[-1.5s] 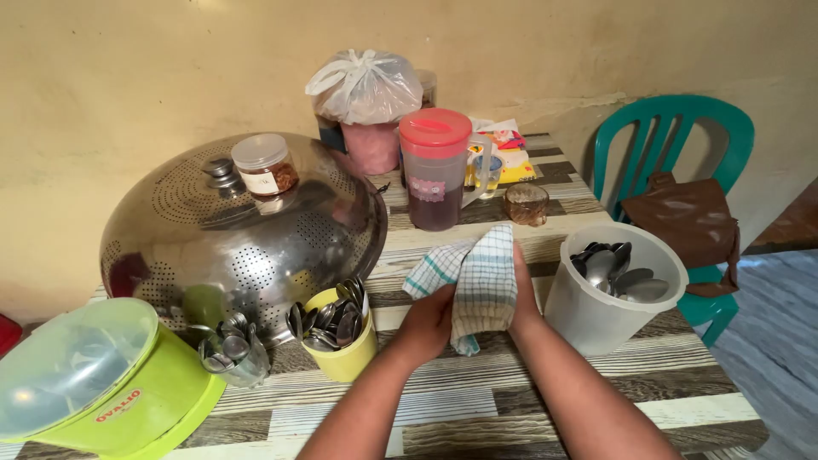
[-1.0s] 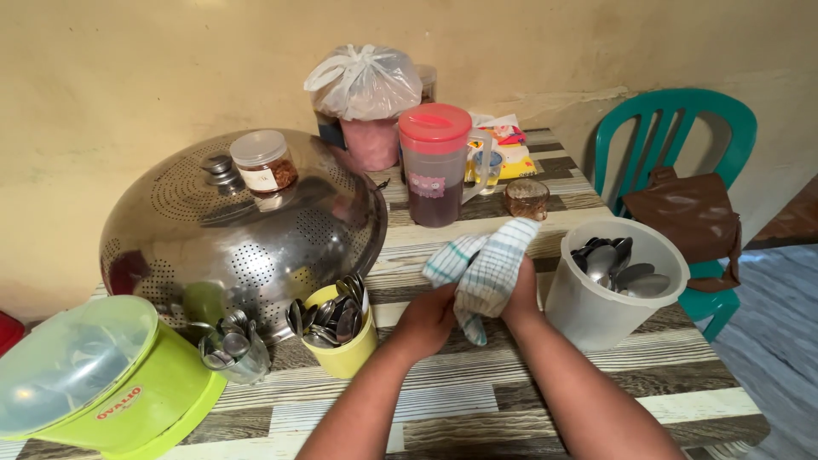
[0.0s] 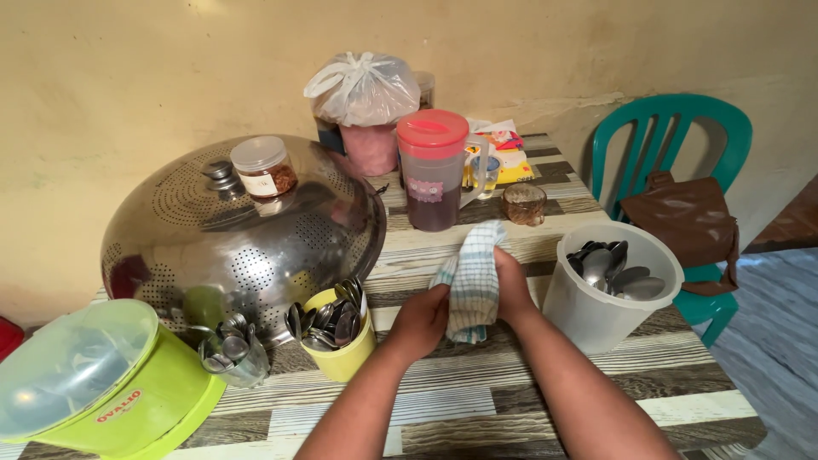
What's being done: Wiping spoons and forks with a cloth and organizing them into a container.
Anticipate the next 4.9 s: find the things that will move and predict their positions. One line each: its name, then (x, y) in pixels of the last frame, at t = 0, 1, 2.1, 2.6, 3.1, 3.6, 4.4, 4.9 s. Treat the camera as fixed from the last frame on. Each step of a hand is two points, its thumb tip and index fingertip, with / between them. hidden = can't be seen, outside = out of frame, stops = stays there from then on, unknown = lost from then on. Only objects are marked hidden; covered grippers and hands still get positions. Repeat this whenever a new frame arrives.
white checked cloth with teal stripes: (473, 284) (472, 289) (476, 275) (481, 271) (480, 267) (482, 270) (468, 292) (470, 294)
right hand: (481, 256)/(467, 255) (483, 263)/(471, 262) (500, 251)/(482, 248) (490, 255)/(480, 250) (491, 253)/(480, 247) (488, 256)/(481, 246) (476, 268)/(465, 266) (475, 275)/(463, 267)

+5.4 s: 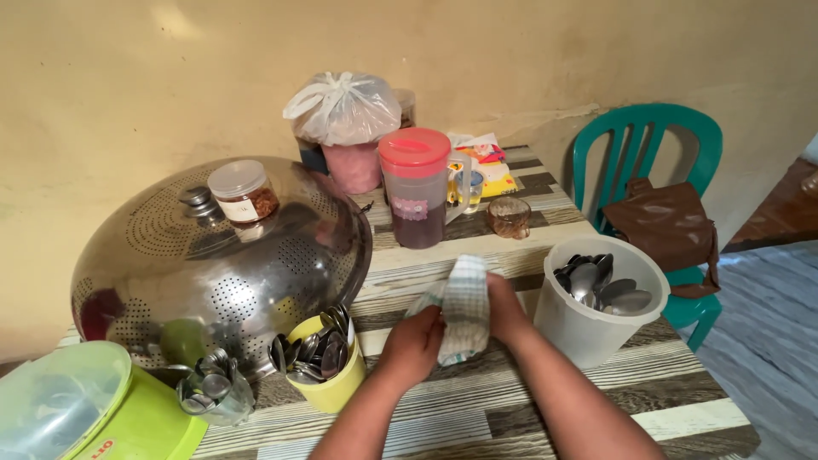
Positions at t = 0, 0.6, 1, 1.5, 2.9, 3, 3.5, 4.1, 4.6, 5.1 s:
white checked cloth with teal stripes: (461, 309) (479, 278) (474, 285) (478, 282) (711, 246) (702, 244) (658, 242) (609, 267) (636, 205) (466, 254)
steel spoon: hidden (452, 303) (453, 290) (451, 296) (637, 270) (630, 276) (623, 279) (573, 252) (555, 252) (555, 252)
left hand: (440, 323)/(442, 315) (446, 320)/(449, 305) (445, 317)/(447, 315) (446, 316)/(447, 314) (491, 346)/(489, 338) (503, 347)/(503, 340) (548, 326)/(549, 318) (535, 326)/(534, 322) (435, 349)/(428, 342) (273, 327)/(276, 315)
right hand: (463, 295)/(453, 287) (485, 267)/(477, 254) (481, 267)/(470, 263) (479, 270)/(472, 261) (718, 229)/(725, 220) (708, 224)/(719, 214) (670, 230)/(670, 209) (617, 266)/(603, 253) (600, 204)/(598, 194) (461, 215)/(466, 203)

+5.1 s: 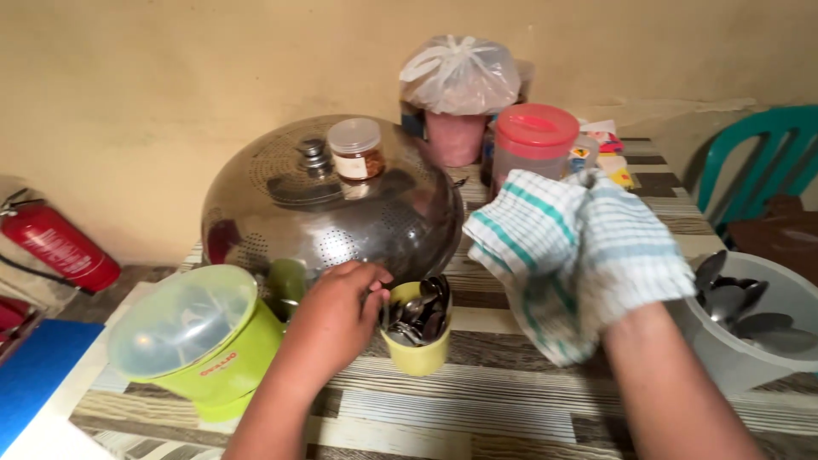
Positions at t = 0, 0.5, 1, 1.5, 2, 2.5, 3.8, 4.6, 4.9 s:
white checked cloth with teal stripes: (578, 256) (520, 258) (547, 262) (585, 303) (563, 302) (578, 294) (578, 281) (565, 294) (576, 292)
steel spoon: hidden hidden (420, 262) (534, 315) (542, 338) (548, 354) hidden hidden hidden
left hand: (380, 294)/(384, 283) (415, 292)/(425, 280) (401, 228)/(394, 222) (529, 271)/(538, 260) (537, 290)/(522, 297) (557, 343)/(564, 340) (515, 308)/(529, 306) (534, 325)/(546, 311) (532, 314)/(536, 305)
right hand: (581, 212)/(589, 200) (502, 234)/(516, 214) (509, 244)/(513, 223) (533, 272)/(542, 254) (580, 273)/(558, 270) (595, 275)/(580, 259) (583, 274)/(592, 255) (599, 271)/(576, 264) (611, 265)/(584, 259)

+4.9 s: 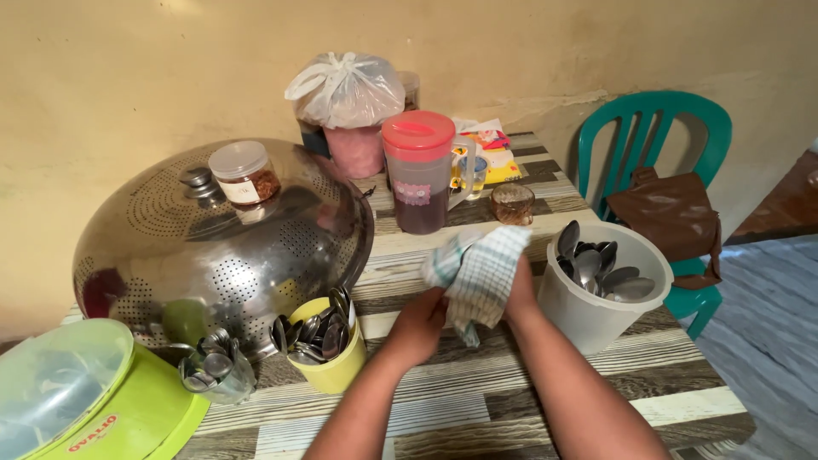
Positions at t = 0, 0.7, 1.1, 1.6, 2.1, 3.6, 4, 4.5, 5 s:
white checked cloth with teal stripes: (482, 276) (457, 287) (458, 287) (457, 291) (458, 293) (476, 288) (475, 291) (480, 283) (478, 277)
steel spoon: hidden (462, 245) (456, 245) (456, 250) (441, 245) (470, 362) (464, 356) (460, 322) (456, 290)
left hand: (443, 304)/(447, 295) (436, 307)/(443, 295) (438, 306)/(445, 294) (441, 307)/(454, 286) (442, 313)/(449, 310) (474, 349)/(464, 362) (462, 346)/(464, 335) (449, 328)/(444, 331) (445, 326)/(446, 322)
right hand: (506, 246)/(484, 245) (483, 256)/(462, 251) (485, 255)/(461, 252) (474, 266)/(456, 265) (479, 264)/(458, 265) (486, 271)/(480, 258) (491, 270)/(476, 259) (484, 271)/(470, 260) (473, 277)/(466, 259)

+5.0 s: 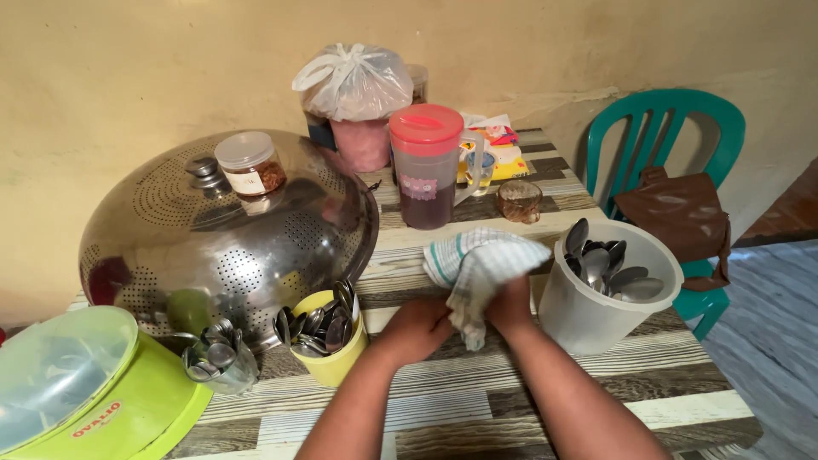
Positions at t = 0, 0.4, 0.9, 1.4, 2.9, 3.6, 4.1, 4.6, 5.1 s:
white checked cloth with teal stripes: (483, 273) (465, 282) (464, 284) (471, 278) (470, 286) (470, 286) (482, 268) (503, 251) (493, 251)
steel spoon: (461, 286) (458, 260) (452, 254) (454, 256) (438, 288) (436, 287) (438, 284) (460, 282) (457, 269)
left hand: (450, 322)/(450, 318) (451, 325)/(453, 324) (448, 320)/(451, 317) (441, 303)/(444, 300) (419, 298)/(434, 269) (416, 300)/(433, 268) (433, 303)/(442, 269) (458, 308)/(447, 294) (448, 308)/(452, 300)
right hand: (478, 273)/(471, 255) (482, 267)/(469, 254) (492, 261)/(468, 261) (466, 280)/(461, 258) (468, 285)/(460, 264) (463, 288)/(456, 269) (474, 269)/(466, 249) (483, 250)/(476, 222) (458, 263)/(461, 225)

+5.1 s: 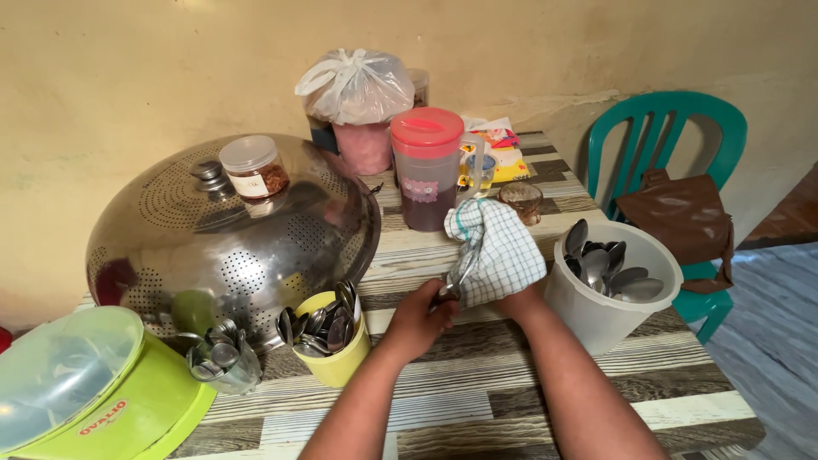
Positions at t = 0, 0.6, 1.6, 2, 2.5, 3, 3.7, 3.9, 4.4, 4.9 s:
white checked cloth with teal stripes: (496, 250) (475, 293) (490, 278) (492, 279) (489, 280) (482, 291) (494, 270) (489, 275) (462, 304) (487, 279)
steel spoon: (460, 268) (445, 240) (468, 277) (467, 280) (477, 266) (472, 250) (443, 269) (426, 273) (416, 252) (420, 274)
left hand: (451, 308)/(455, 299) (437, 286)/(432, 284) (456, 307)/(454, 292) (456, 307)/(455, 292) (454, 306)/(455, 298) (449, 300)/(449, 290) (434, 279)/(413, 262) (426, 282)/(406, 270) (417, 282)/(425, 270) (419, 280)/(414, 261)
right hand: (461, 262)/(465, 225) (472, 277)/(463, 264) (505, 246)/(495, 243) (506, 247)/(494, 245) (504, 250)/(492, 246) (467, 275)/(465, 260) (512, 244)/(504, 238) (472, 286)/(467, 267) (457, 314)/(459, 277) (511, 243)/(495, 242)

